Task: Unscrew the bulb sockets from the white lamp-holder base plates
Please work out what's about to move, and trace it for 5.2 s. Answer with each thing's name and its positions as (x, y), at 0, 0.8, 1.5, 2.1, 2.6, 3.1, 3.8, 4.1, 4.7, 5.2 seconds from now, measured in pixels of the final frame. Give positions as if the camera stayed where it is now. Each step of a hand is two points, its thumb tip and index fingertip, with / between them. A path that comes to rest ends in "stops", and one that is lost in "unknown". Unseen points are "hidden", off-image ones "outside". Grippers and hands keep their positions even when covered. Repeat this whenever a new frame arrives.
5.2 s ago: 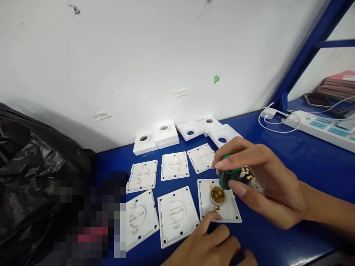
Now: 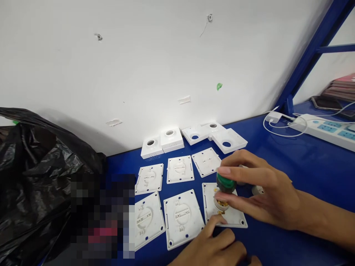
green-handled screwdriver: (226, 183) (226, 186) (226, 183) (222, 190) (224, 184) (228, 172) (221, 184) (229, 190) (225, 185) (225, 194)
left hand: (255, 262)/(252, 257) (255, 262)/(251, 257) (249, 257)/(251, 258) (247, 253)/(249, 258) (241, 250)/(235, 262) (246, 250)/(241, 259) (243, 252)/(232, 263) (246, 249)/(237, 260) (247, 250)/(234, 264) (246, 256)/(233, 259)
right hand: (219, 192)/(214, 175) (223, 203)/(219, 180) (223, 195)/(219, 173) (227, 205)/(210, 192) (225, 198)/(215, 181) (219, 189)/(225, 161) (227, 195)/(210, 180) (225, 207)/(218, 186) (231, 197)/(213, 183) (231, 205)/(211, 197)

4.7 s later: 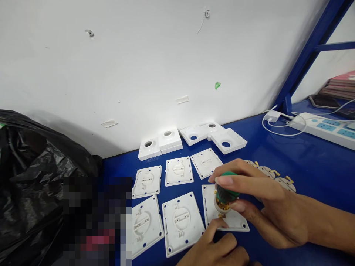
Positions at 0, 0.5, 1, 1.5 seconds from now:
green-handled screwdriver: (226, 189) (227, 199) (227, 200) (226, 208)
left hand: (249, 254)/outside (249, 261)/(235, 264) (250, 262)/(236, 263) outside
right hand: (233, 202)/(214, 188) (233, 211)/(212, 204) (231, 211)/(212, 205) (232, 211)/(206, 223)

